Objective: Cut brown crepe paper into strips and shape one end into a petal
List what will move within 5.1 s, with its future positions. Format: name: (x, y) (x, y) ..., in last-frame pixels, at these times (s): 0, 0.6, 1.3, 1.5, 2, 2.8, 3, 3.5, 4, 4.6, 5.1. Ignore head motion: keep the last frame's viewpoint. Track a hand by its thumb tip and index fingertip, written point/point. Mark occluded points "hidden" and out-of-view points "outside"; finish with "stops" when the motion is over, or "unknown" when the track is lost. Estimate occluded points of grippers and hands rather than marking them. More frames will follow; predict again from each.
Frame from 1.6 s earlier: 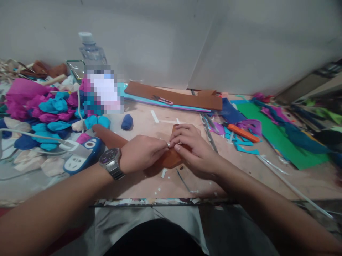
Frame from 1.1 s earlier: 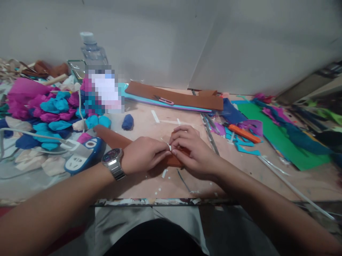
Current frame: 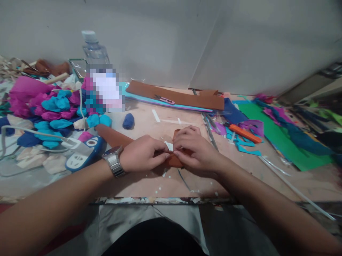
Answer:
left hand: (169, 155)/(164, 161) (170, 154)/(164, 162) (166, 156)/(164, 163) (160, 157)/(164, 163) (163, 156)/(167, 162) (171, 153)/(165, 161) (172, 154)/(165, 161) (169, 154)/(163, 161) (169, 152)/(162, 159) (167, 152)/(163, 156) (167, 151)/(162, 154)
right hand: (175, 151)/(176, 154) (174, 155)/(173, 156) (173, 151)/(169, 152) (173, 152)/(167, 153) (175, 152)/(168, 153) (175, 153)/(169, 154) (173, 153)/(170, 152) (172, 152)/(171, 153) (174, 149)/(172, 151) (175, 149)/(175, 154) (175, 150)/(175, 154)

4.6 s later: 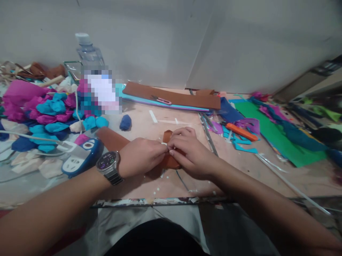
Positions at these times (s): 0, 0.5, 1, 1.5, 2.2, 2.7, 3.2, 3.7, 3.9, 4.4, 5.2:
brown crepe paper strip: (162, 162) (161, 163) (161, 162) (161, 162) (161, 162) (159, 166) (157, 167) (156, 166) (155, 165) (155, 167) (155, 169)
left hand: (164, 152)/(160, 156) (164, 152)/(159, 155) (165, 151)/(162, 156) (166, 154)/(162, 158) (164, 154)/(158, 160) (164, 159)/(155, 165) (154, 159)/(159, 162) (163, 150)/(159, 159) (161, 150)/(156, 158) (167, 153)/(159, 161) (166, 155)/(158, 162)
right hand: (172, 150)/(172, 154) (172, 150)/(172, 154) (172, 150)/(172, 154) (172, 150)/(172, 154) (172, 150)/(173, 152) (169, 153)/(168, 155) (169, 154)/(166, 156) stops

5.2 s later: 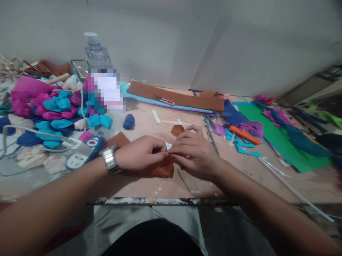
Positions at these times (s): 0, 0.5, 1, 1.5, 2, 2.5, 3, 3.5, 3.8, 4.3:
brown crepe paper strip: (158, 169) (158, 169) (161, 168) (161, 166) (162, 166) (161, 165) (163, 155) (164, 141) (161, 133) (165, 156)
left hand: (169, 155)/(160, 161) (169, 154)/(162, 161) (168, 154)/(164, 158) (170, 149)/(166, 156) (167, 151)/(166, 154) (169, 151)/(165, 155) (159, 145)/(161, 146) (150, 136)/(155, 137) (141, 123)/(151, 124) (161, 156)/(163, 154)
right hand: (172, 154)/(168, 154) (171, 154)/(170, 155) (174, 151)/(171, 154) (174, 149)/(172, 149) (175, 150)/(174, 152) (175, 150)/(174, 154) (177, 144)/(176, 145) (180, 140)/(180, 141) (183, 138)/(182, 140) (173, 152)/(174, 155)

